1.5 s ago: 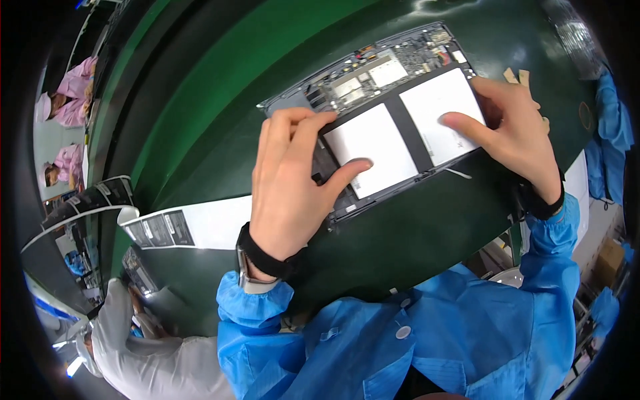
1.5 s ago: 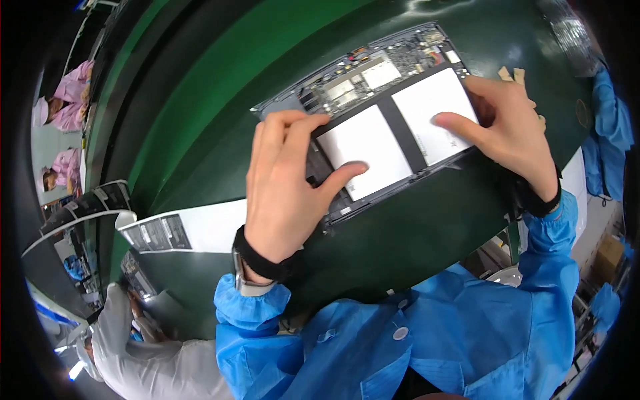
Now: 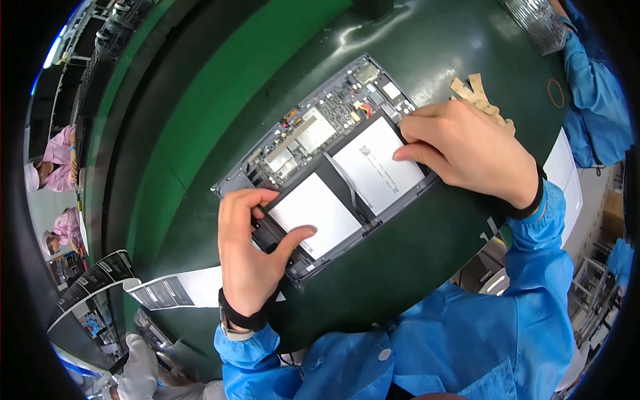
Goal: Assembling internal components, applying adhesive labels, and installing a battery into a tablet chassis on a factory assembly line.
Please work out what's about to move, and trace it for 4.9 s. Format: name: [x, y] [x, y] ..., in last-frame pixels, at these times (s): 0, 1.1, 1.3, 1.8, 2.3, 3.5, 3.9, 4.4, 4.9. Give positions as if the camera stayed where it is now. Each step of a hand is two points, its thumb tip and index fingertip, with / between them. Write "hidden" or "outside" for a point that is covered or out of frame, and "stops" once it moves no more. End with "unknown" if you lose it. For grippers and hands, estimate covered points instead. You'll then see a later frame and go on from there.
left hand: [305, 231]/[270, 200] [316, 248]/[281, 205] [313, 250]/[283, 207] [339, 259]/[313, 218] [359, 250]/[321, 193] [291, 298]/[236, 276] [233, 314]/[206, 306] [205, 313]/[183, 309] [207, 312]/[179, 307]
right hand: [406, 155]/[426, 145] [405, 158]/[387, 122] [405, 166]/[384, 126] [409, 185]/[374, 148] [394, 214]/[362, 171] [444, 130]/[406, 73] [218, 330]/[199, 316] [172, 296]/[170, 291] [176, 287]/[169, 283]

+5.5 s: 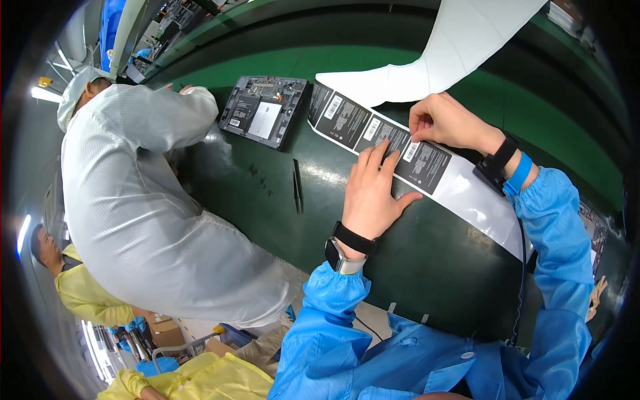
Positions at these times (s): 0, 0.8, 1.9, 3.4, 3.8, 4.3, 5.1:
black barcode label: [422, 164] [424, 165] [424, 164] [563, 267] [567, 254] [550, 296] [578, 279]
left hand: [415, 193]/[397, 153] [415, 193]/[398, 153] [415, 193]/[398, 154] [536, 256]/[541, 233] [552, 266]/[556, 248] [542, 307]/[545, 295] [534, 335]/[544, 331]
right hand: [418, 137]/[421, 132] [420, 139]/[424, 132] [425, 140]/[426, 132] [580, 249]/[588, 243] [590, 283]/[591, 273] [566, 308]/[571, 299] [592, 281]/[594, 282]

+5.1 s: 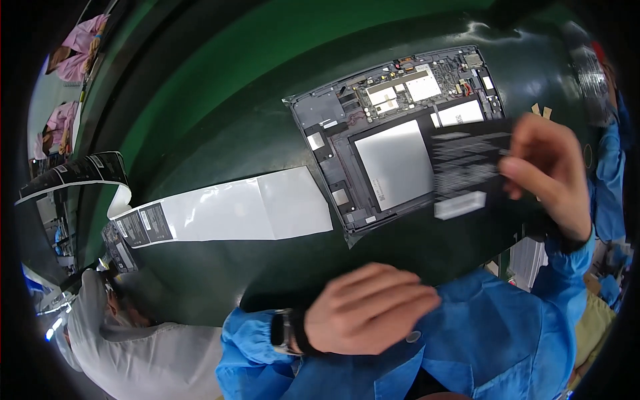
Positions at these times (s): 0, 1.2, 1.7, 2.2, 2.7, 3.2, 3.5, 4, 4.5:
black barcode label: [470, 168] [405, 158] stops
left hand: [411, 307]/[427, 297] [373, 240]/[366, 175] [375, 240]/[370, 176] [375, 238]/[370, 176] [375, 234]/[368, 178] [372, 233]/[366, 181] [374, 231]/[363, 177] [368, 229]/[368, 171] [374, 241]/[386, 187]
right hand: [501, 162]/[512, 156] [439, 158]/[452, 163] unknown

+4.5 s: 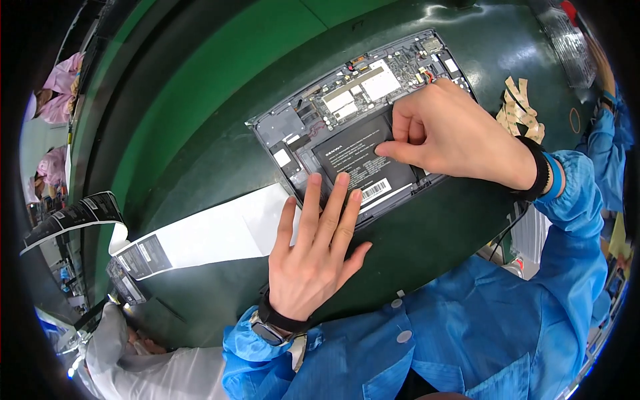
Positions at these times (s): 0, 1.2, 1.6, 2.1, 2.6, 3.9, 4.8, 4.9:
white two-cell battery pack: [390, 148] [390, 148] [390, 148] [390, 148] [402, 142] [289, 289] [240, 336] [240, 336]
open tablet chassis with circuit board: [367, 130] [367, 130] [367, 130] [367, 130] [386, 123] [276, 267] [231, 322] [231, 322]
black barcode label: [367, 162] [367, 162] [367, 162] [367, 162] [365, 166] [249, 352] hidden hidden
left hand: [357, 245]/[356, 192] [404, 232]/[394, 142] [409, 248]/[412, 171] [341, 241]/[306, 178] [315, 221]/[291, 190] [259, 351]/[241, 327] [219, 371]/[217, 356] [218, 370]/[217, 355]
right hand: [392, 149]/[417, 146] [447, 180]/[426, 105] [453, 175]/[430, 104] [497, 104]/[478, 79] [473, 91]/[455, 82] [391, 311]/[350, 254] [493, 238]/[478, 218] [498, 237]/[483, 218]

